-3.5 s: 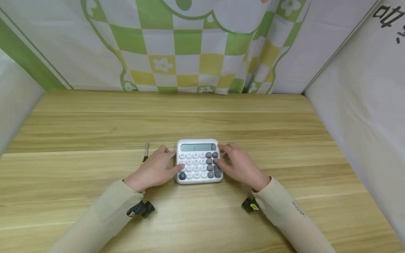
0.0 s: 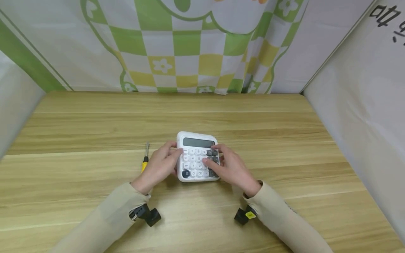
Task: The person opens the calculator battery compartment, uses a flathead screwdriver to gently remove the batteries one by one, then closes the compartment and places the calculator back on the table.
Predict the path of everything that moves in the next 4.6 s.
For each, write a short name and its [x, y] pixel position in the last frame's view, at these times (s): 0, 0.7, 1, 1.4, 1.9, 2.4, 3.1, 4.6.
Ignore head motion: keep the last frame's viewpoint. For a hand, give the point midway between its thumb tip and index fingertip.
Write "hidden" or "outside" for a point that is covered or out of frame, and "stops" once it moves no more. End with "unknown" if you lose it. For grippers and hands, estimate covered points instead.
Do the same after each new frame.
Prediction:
left hand: [176, 146] [177, 146] [178, 147] [180, 147] [188, 150] [190, 151] [188, 148] [185, 146]
right hand: [202, 153] [201, 151] [200, 151] [199, 151] [197, 150] [197, 149] [195, 148] [202, 143]

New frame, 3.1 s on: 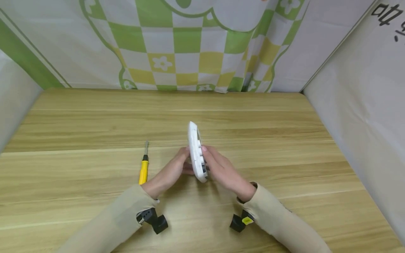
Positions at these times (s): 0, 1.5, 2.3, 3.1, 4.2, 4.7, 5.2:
left hand: [188, 147] [185, 145] [184, 148] [178, 152] [175, 151] stops
right hand: [195, 147] [202, 142] [206, 140] [208, 142] [210, 144] [210, 146] [209, 149]

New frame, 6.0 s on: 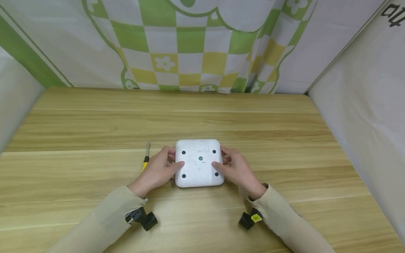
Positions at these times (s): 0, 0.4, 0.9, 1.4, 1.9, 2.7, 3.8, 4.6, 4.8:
right hand: [210, 154] [210, 155] [210, 155] [209, 155] [210, 156] [205, 153] [191, 148] stops

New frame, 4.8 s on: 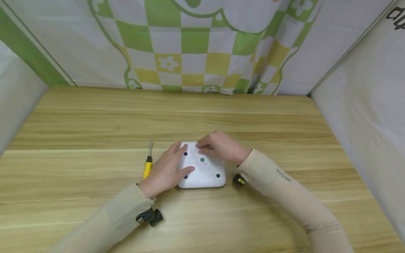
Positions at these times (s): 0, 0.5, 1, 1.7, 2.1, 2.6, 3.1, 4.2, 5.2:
small white battery cover: [199, 148] [199, 148] [199, 147] [198, 145] [198, 143] [199, 142] [198, 141] [205, 140] [229, 142]
right hand: [193, 149] [193, 150] [194, 152] [194, 150] [193, 143] [194, 140] [193, 139] [201, 142] [226, 142]

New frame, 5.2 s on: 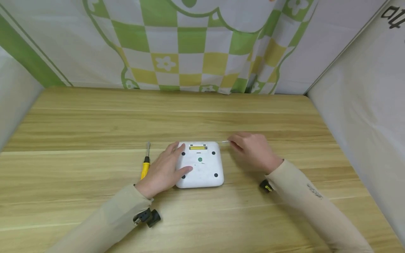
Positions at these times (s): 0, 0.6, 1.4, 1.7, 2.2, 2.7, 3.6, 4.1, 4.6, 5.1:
small white battery cover: [227, 141] [236, 146] [241, 149] [241, 150] [241, 150] [244, 151] stops
right hand: [223, 142] [232, 146] [237, 152] [237, 154] [238, 154] [226, 152] [204, 164] unknown

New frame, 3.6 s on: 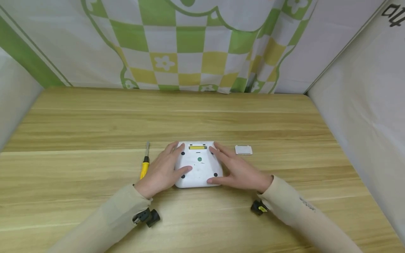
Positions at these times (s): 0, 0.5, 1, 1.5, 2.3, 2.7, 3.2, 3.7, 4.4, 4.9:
yellow-handled screwdriver: [146, 162] [146, 162] [146, 162] [146, 164] [146, 167] [150, 162] [158, 153] [166, 151] [173, 151] [174, 148]
left hand: [182, 155] [182, 156] [175, 157] [156, 157] [143, 158] [144, 161] [154, 152] [162, 151] [167, 152] [166, 148]

